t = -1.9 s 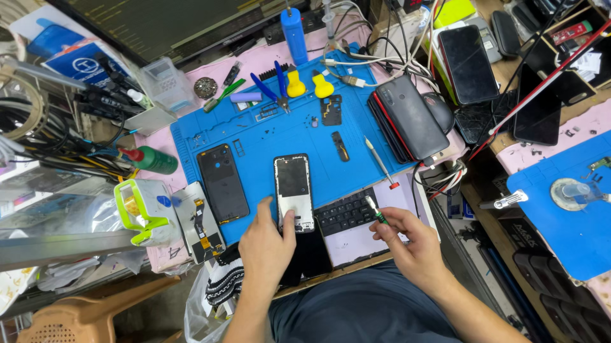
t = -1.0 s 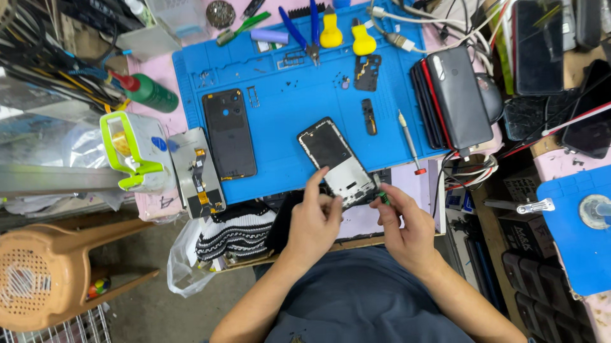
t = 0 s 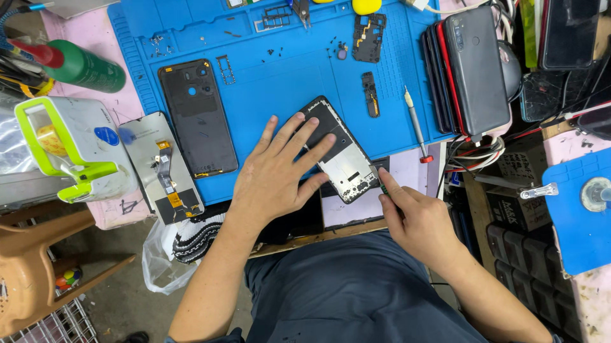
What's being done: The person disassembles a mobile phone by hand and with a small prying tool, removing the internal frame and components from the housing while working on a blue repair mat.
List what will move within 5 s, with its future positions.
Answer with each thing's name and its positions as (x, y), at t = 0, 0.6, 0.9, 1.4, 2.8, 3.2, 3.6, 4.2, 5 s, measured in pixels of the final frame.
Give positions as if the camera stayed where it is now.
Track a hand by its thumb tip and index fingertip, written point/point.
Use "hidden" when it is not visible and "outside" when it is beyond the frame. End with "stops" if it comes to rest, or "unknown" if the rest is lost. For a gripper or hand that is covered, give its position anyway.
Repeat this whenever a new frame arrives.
left hand: (328, 177)/(332, 137) (336, 188)/(333, 135) stops
right hand: (383, 200)/(381, 170) (379, 201)/(376, 168) (383, 201)/(377, 167) (376, 185)/(368, 151) (377, 183)/(368, 152) (357, 158)/(350, 127) (370, 176)/(364, 144) (370, 176)/(365, 143) (354, 150)/(348, 116)

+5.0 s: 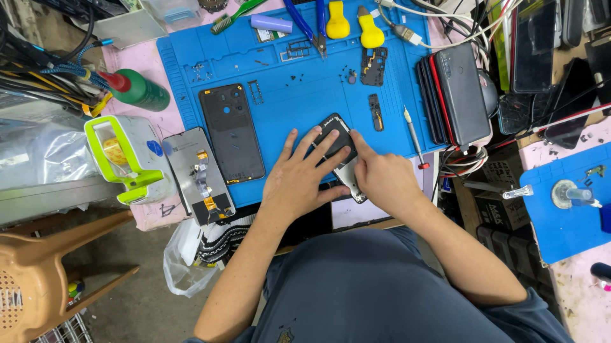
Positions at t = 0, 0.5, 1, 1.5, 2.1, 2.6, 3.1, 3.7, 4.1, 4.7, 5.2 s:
phone mid-frame with black and silver plate: (346, 158) (348, 158) (349, 157) (348, 157) (352, 166) (349, 163) (329, 182) (329, 184) (333, 176) (327, 170) (328, 170)
left hand: (350, 194)/(347, 149) (350, 193)/(346, 150) (351, 192)/(346, 150) (350, 192)/(348, 149) (339, 190)/(343, 165) (355, 197)/(361, 198) (303, 199)/(298, 209) (344, 206)/(300, 168) (350, 194)/(316, 153) (339, 192)/(316, 143) (336, 190)/(318, 141)
right hand: (361, 161)/(355, 132) (353, 147)/(348, 119) (349, 142)/(344, 115) (357, 144)/(347, 119) (382, 139)/(374, 106) (397, 176)/(394, 149) (380, 188)/(374, 159) (365, 176)/(360, 149) (365, 170)/(363, 146) (371, 165)/(361, 144) (372, 166)/(361, 147)

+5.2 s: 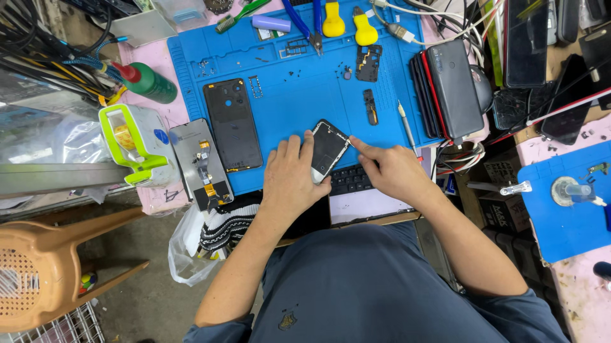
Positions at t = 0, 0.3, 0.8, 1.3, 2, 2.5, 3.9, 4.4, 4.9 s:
phone mid-frame with black and silver plate: (318, 160) (318, 160) (319, 159) (318, 158) (318, 159) (321, 170) (324, 183) stops
green-handled prying tool: (360, 150) (359, 148) (359, 150) (359, 148) (359, 149) (367, 150) (352, 161) stops
left hand: (326, 180)/(308, 131) (325, 181)/(308, 132) (325, 179)/(308, 130) (325, 178)/(308, 130) (325, 179)/(308, 130) (328, 191)/(314, 142) (332, 203)/(316, 155) stops
right hand: (361, 157)/(351, 139) (361, 157)/(351, 136) (360, 159)/(351, 139) (359, 157)/(350, 137) (360, 158)/(351, 139) (368, 160)/(361, 139) (352, 170)/(344, 151) stops

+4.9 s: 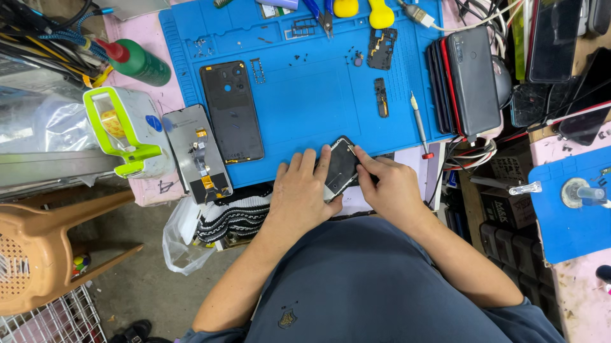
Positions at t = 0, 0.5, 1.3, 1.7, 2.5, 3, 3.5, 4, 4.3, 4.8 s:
phone mid-frame with black and silver plate: (332, 177) (331, 177) (333, 176) (334, 179) (333, 175) (334, 175) (335, 174) (341, 187) (329, 173) (330, 151)
green-handled prying tool: (361, 159) (360, 159) (359, 157) (358, 157) (359, 151) (360, 147) (384, 106) (372, 150) (383, 161) (395, 156)
left hand: (339, 200)/(324, 148) (339, 199)/(324, 148) (339, 199)/(324, 148) (338, 199)/(325, 147) (338, 196)/(325, 146) (339, 196)/(325, 145) (340, 197)/(328, 145) (341, 211)/(346, 159) (323, 197)/(341, 152) (313, 176)/(340, 143)
right hand: (359, 168)/(354, 148) (359, 168)/(353, 148) (359, 167)/(353, 145) (358, 167)/(351, 145) (358, 163)/(351, 142) (363, 155)/(349, 138) (384, 124)/(380, 93) (367, 157)/(363, 149) (377, 159)/(378, 154) (390, 159)/(387, 154)

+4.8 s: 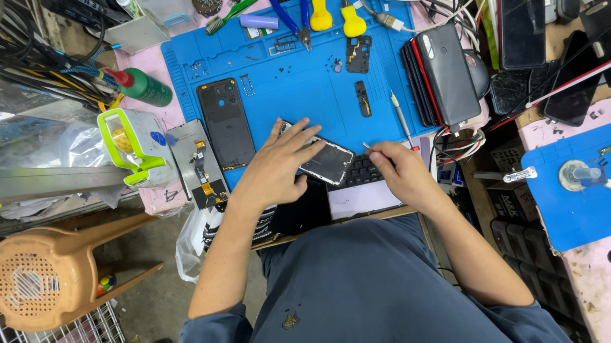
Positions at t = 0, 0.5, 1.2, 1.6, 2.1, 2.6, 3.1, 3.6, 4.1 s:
green-handled prying tool: (376, 152) (359, 160) (360, 161) (358, 160) (359, 161) (358, 160) (354, 159) (355, 161) (344, 152)
left hand: (300, 178)/(321, 144) (317, 183)/(323, 154) stops
right hand: (371, 155)/(368, 151) (355, 167)/(350, 152) (357, 169)/(352, 153) (356, 170)/(349, 151) (361, 173)/(350, 153) (357, 170)/(352, 159) (354, 168)/(348, 156) (355, 167)/(349, 156) (343, 158)/(338, 148)

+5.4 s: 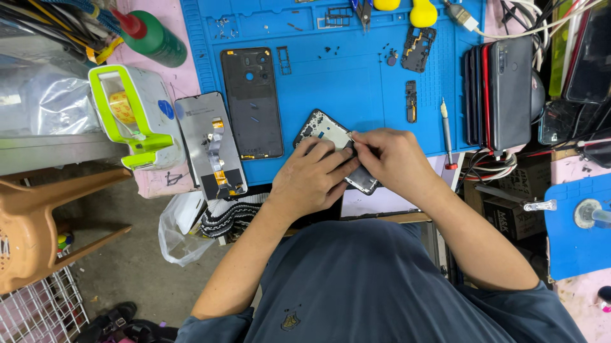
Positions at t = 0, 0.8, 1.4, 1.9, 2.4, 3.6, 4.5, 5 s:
green-handled prying tool: (357, 139) (348, 132) (353, 133) (334, 120) (332, 114) (371, 147) (364, 147) (353, 133)
right hand: (359, 147)/(355, 135) (351, 138)/(345, 128) (353, 138)/(350, 131) (335, 124)/(332, 120) (330, 120)/(323, 113) (375, 155)/(373, 144) (366, 152)/(363, 142) (354, 138)/(354, 133)

